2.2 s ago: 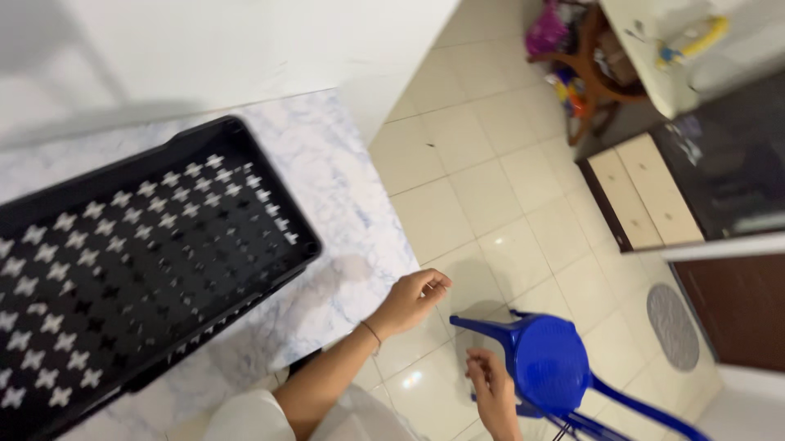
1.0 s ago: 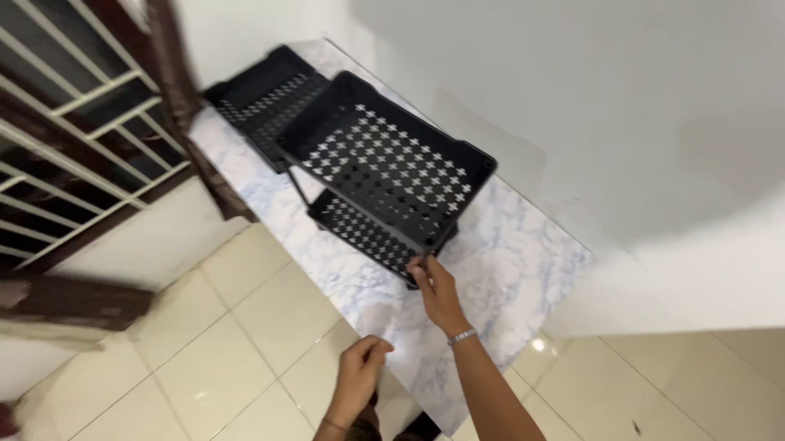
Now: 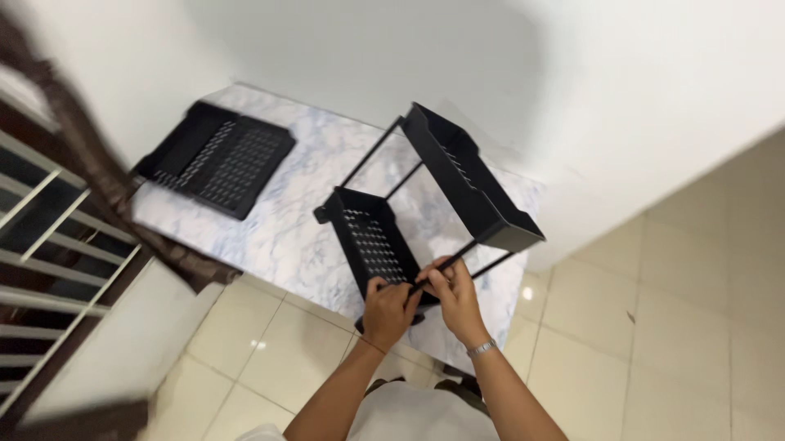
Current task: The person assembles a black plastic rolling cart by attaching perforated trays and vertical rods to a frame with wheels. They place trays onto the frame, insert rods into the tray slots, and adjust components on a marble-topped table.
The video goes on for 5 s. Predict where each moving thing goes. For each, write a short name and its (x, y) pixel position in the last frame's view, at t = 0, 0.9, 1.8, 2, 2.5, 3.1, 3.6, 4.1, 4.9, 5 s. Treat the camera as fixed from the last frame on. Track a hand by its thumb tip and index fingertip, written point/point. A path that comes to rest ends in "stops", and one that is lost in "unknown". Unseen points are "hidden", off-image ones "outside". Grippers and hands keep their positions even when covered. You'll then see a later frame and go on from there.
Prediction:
black wheeled cart base with upright rods: (374, 251) (385, 222) (390, 221) (403, 213) (411, 217) (435, 211) (430, 213) (421, 211) (405, 216) (399, 214)
black perforated tray: (470, 175) (501, 244) (507, 238) (525, 231) (528, 227) (542, 233) (558, 238) (553, 235) (595, 239) (620, 239)
black rod: (491, 266) hidden (415, 296) (422, 296) (435, 294) (453, 293) (525, 309) (498, 309) (508, 309) (521, 309)
left hand: (420, 291)/(412, 295) (418, 290)/(404, 288) (490, 308)/(488, 296) (513, 305)/(505, 296) (517, 307)/(508, 299) (529, 317)/(515, 305) (527, 313)/(500, 307) (478, 309)/(473, 293) (385, 264)/(379, 260) (383, 266)/(381, 265)
right hand: (433, 271)/(432, 266) (444, 290)/(444, 283) (524, 289)/(515, 288) (531, 289)/(518, 293) (538, 290)/(524, 288) (551, 296)/(546, 296) (577, 304)/(570, 302) (568, 293)/(557, 284) (615, 296)/(605, 277) (636, 308)/(627, 288)

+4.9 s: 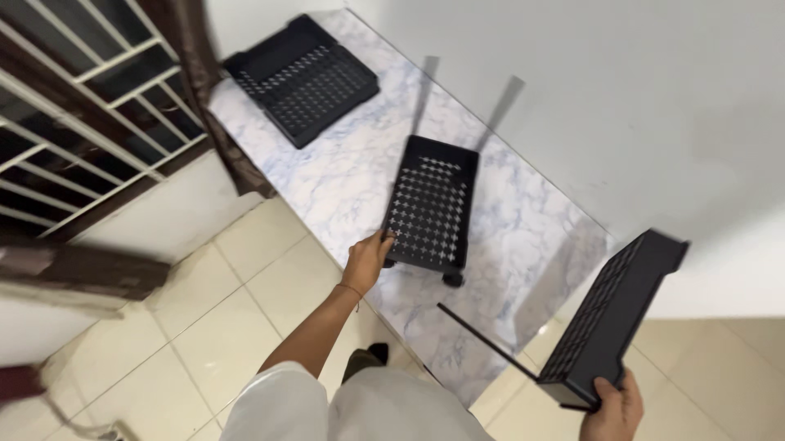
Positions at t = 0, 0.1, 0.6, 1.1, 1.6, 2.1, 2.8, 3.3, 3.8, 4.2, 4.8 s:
black wheeled cart base with upright rods: (432, 205) (428, 201) (413, 215) stops
black perforated tray: (611, 318) (636, 330) (622, 275) (506, 158) (556, 224) (561, 375) (560, 401) (564, 397) (552, 359) (559, 317) (556, 290)
black rod: (487, 341) (501, 347) (496, 323) (439, 260) (421, 288) (420, 334) (427, 341) (420, 340) (405, 352) (422, 363) (432, 309)
left hand: (392, 240)/(388, 235) (390, 241)/(389, 240) (370, 258)/(357, 230) (448, 285)/(456, 254) (488, 335)/(489, 320) (464, 416)/(467, 401) (462, 424)/(455, 411) (461, 426)/(463, 416) (462, 420)/(458, 412) (500, 400)/(494, 392) (446, 309)/(451, 307)
right hand: (601, 383)/(601, 360) (616, 405)/(617, 382) (573, 367)/(576, 353) (463, 217)/(471, 225) (540, 278)/(531, 276) (578, 408)/(586, 402) (591, 437)/(588, 422) outside/(583, 423) (559, 423)/(551, 401) (584, 404)/(575, 379) (588, 356)/(576, 338)

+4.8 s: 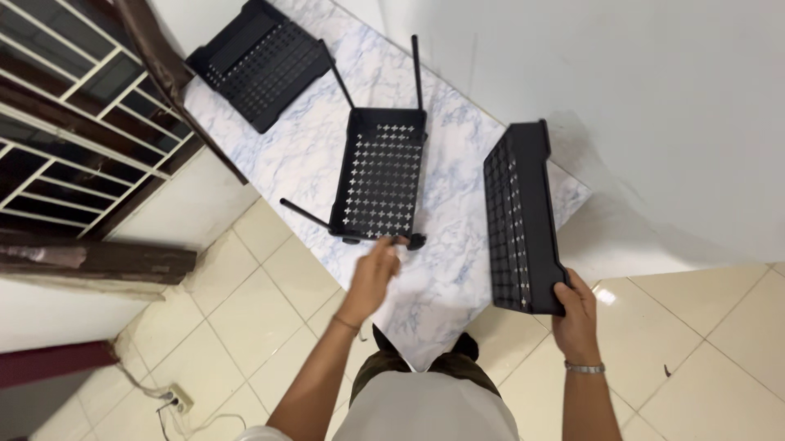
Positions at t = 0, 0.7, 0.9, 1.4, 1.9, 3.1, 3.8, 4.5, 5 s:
black perforated tray: (524, 218) (527, 238) (524, 238) (524, 238) (514, 239) (379, 365) (270, 359) (174, 176) (233, 109)
black rod: (390, 249) (386, 210) (389, 211) (399, 218) (406, 201) (413, 234) stops
left hand: (392, 245)/(405, 244) (360, 173)/(373, 196) (362, 175)/(375, 198) (382, 190)/(391, 215) (404, 199)/(413, 204) (323, 322)/(336, 314) (201, 348)/(233, 333) (78, 179)/(100, 178) (118, 160)/(135, 162)
right hand: (558, 282)/(547, 266) (561, 296)/(551, 271) (560, 298)/(549, 273) (557, 299)/(548, 276) (539, 294)/(546, 288) (356, 436)/(377, 433) (263, 426)/(268, 412) (148, 237)/(169, 230) (209, 161)/(231, 157)

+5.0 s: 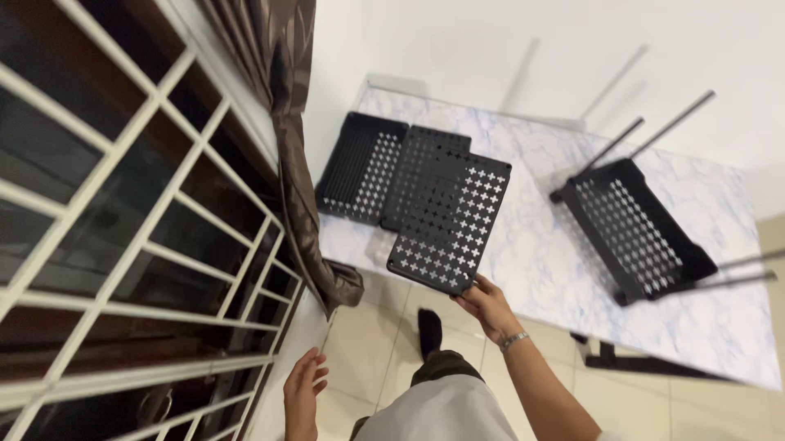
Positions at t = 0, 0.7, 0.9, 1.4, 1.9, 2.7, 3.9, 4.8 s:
black perforated tray: (450, 222) (433, 173) (437, 164) (435, 163) (450, 175) (445, 164) (463, 139) (461, 115)
black perforated tray: (424, 172) (424, 172) (427, 173) (433, 178) (439, 182) (443, 176) (459, 148) (458, 124)
left hand: (310, 361)/(317, 352) (396, 218)/(394, 227) (398, 207)/(397, 217) (393, 206)/(385, 219) (412, 206)/(392, 217) (418, 135)/(412, 150) (476, 171)/(463, 156) (486, 152)/(473, 127)
right hand: (466, 291)/(464, 276) (459, 229)/(454, 217) (461, 221)/(464, 210) (457, 208)/(460, 206) (478, 225)/(483, 226) (476, 160)/(480, 163) (505, 178)/(509, 170) (501, 187)/(508, 181)

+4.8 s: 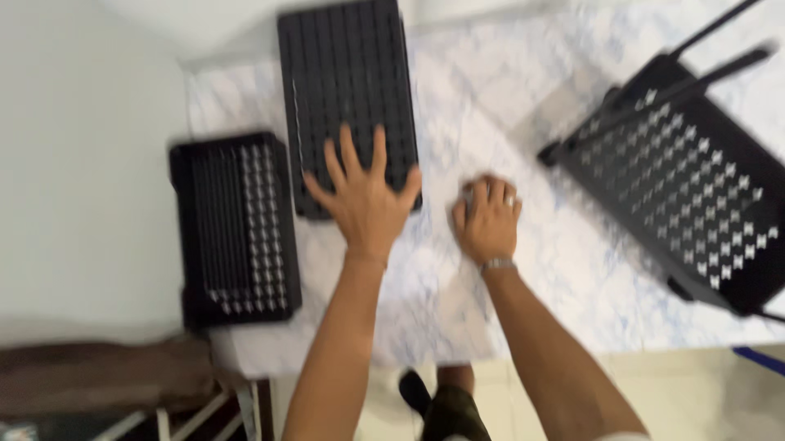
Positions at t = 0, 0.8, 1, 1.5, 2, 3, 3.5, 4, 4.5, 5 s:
black perforated tray: (348, 108) (345, 124) stops
black perforated tray: (351, 120) (355, 140) stops
black tray holding spare rods: (234, 229) (234, 229) (238, 220) (235, 170) (243, 143) (248, 146) (241, 147) stops
left hand: (417, 169)/(379, 128) (239, 332)/(207, 338) (245, 313)/(224, 312) (259, 251)/(200, 265) (264, 224)/(216, 232) (268, 215)/(221, 223) (339, 233)/(327, 212) (326, 230)/(322, 212) (245, 202)/(217, 184) (233, 119)/(207, 87)
right hand: (459, 201)/(468, 185) (456, 210)/(462, 197) (456, 204)/(463, 191) (458, 203)/(464, 188) (456, 206)/(462, 191) (457, 206)/(462, 194) (456, 205)/(460, 193) (454, 205)/(458, 192) (448, 214)/(457, 198) (442, 217)/(453, 201)

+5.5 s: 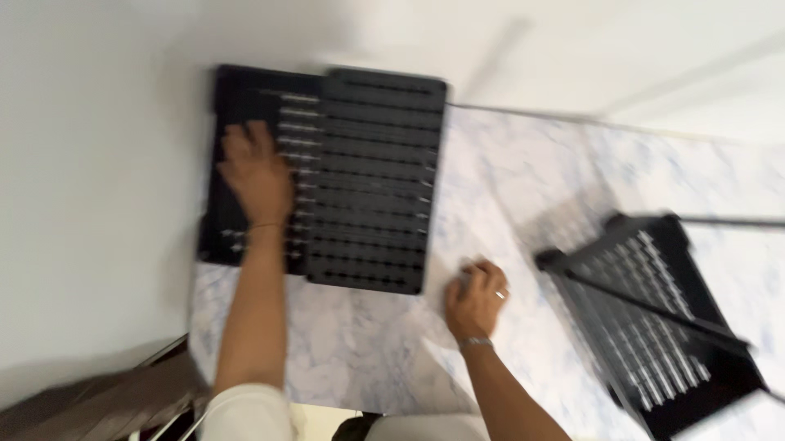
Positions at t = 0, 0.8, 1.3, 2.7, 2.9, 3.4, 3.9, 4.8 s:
left hand: (279, 160)/(252, 125) (308, 402)/(285, 375) (352, 376)/(355, 349) outside/(550, 424) (618, 390)/(619, 380) (656, 370)/(657, 357) (651, 353)/(648, 332) (655, 372)/(648, 319)
right hand: (455, 282)/(464, 271) (478, 345)/(478, 331) outside outside outside outside outside (784, 414)/(777, 398)

